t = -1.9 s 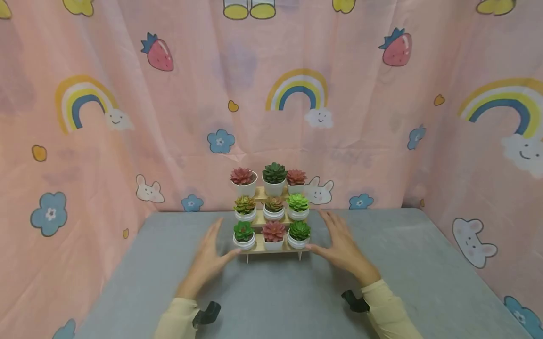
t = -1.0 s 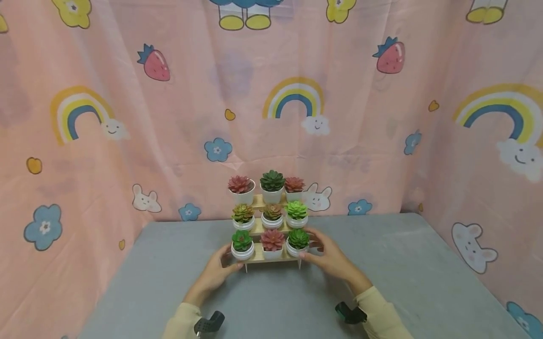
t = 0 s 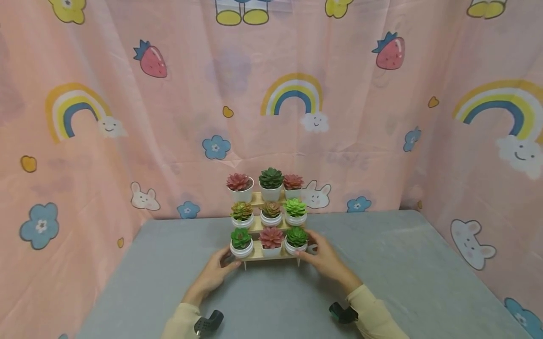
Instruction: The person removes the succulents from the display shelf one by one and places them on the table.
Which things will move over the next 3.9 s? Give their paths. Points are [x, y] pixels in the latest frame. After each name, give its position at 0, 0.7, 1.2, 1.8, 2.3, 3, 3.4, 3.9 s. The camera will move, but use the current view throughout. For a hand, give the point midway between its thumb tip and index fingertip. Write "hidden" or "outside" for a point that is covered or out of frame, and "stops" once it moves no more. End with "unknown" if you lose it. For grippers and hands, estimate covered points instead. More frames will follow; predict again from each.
dark green succulent in round white pot: [296, 241] [298, 242] [298, 243] [306, 240] [320, 234] [326, 231] [326, 235] [327, 238]
right hand: [304, 238] [305, 240] [305, 240] [312, 236] [326, 231] [332, 229] [334, 232] [334, 235]

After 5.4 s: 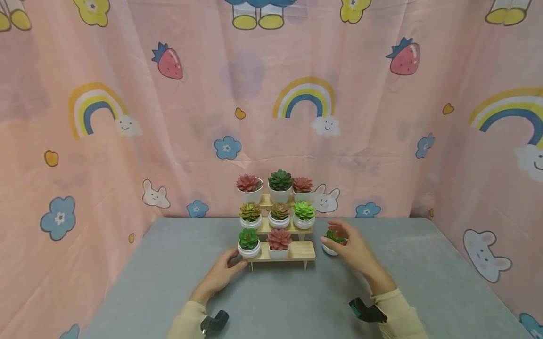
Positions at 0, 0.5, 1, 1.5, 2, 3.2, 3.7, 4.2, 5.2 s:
red succulent in square white pot: [278, 243] [278, 243] [278, 243] [278, 244] [278, 246] [302, 244] [324, 237] [337, 230] [356, 227]
right hand: [331, 229] [307, 240] [293, 241] [291, 242] [289, 245] [313, 240] [334, 234] [346, 228] [367, 223]

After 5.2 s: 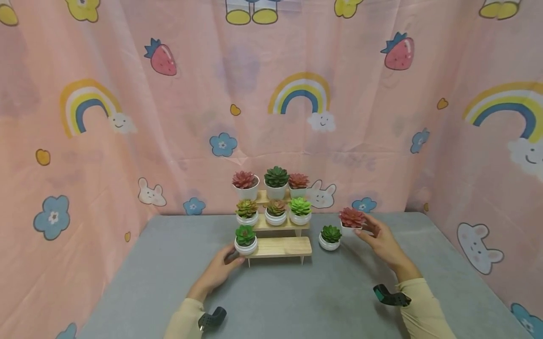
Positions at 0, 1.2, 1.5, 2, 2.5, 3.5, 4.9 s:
red succulent in square white pot: [352, 222] [355, 231] [353, 233] [352, 235] [356, 237] stops
right hand: [363, 218] [366, 229] [365, 231] [363, 232] [365, 235] [372, 218] [272, 243]

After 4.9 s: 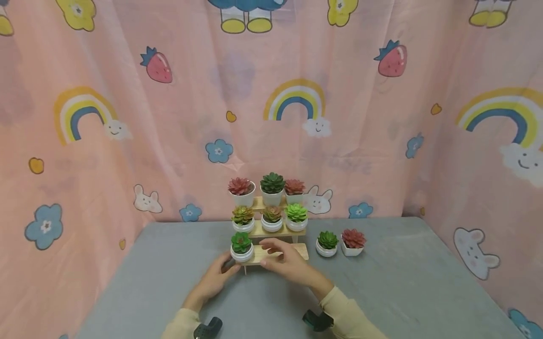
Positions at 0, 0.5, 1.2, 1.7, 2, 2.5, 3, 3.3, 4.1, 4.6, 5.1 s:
green succulent with red center in round white pot: [242, 247] [242, 246] [244, 250] [266, 253] [277, 253] [294, 246] [315, 236] [337, 226] [377, 221] [382, 230] [379, 240]
right hand: [269, 249] [252, 246] [253, 247] [272, 250] [282, 251] [300, 244] [322, 235] [346, 225] [384, 219] [389, 228] [388, 236]

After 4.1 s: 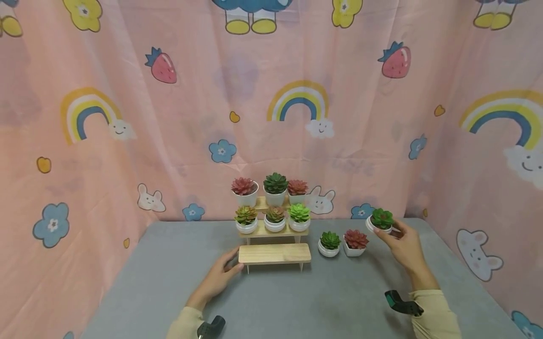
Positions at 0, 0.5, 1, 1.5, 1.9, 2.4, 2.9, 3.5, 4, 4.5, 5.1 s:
green succulent with red center in round white pot: [380, 222] [384, 231] [382, 240] stops
lime green succulent in round white pot: [299, 217] [299, 217] [299, 217] [299, 217] [299, 217] [299, 217] [299, 217] [299, 217] [299, 217] [301, 217] [310, 223]
right hand: [386, 220] [391, 229] [391, 237] [390, 240] [392, 235] [391, 221] [368, 222] [326, 224] [310, 216] [308, 215] [315, 221]

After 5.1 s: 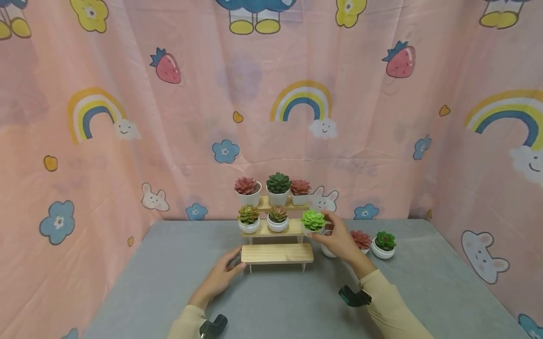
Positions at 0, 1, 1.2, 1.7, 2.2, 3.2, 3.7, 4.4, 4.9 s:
lime green succulent in round white pot: [313, 223] [333, 244] [335, 246] [336, 250] [336, 256] [336, 269] stops
right hand: [318, 222] [336, 240] [338, 242] [339, 247] [340, 252] [339, 265] [340, 265] [340, 242] [300, 221]

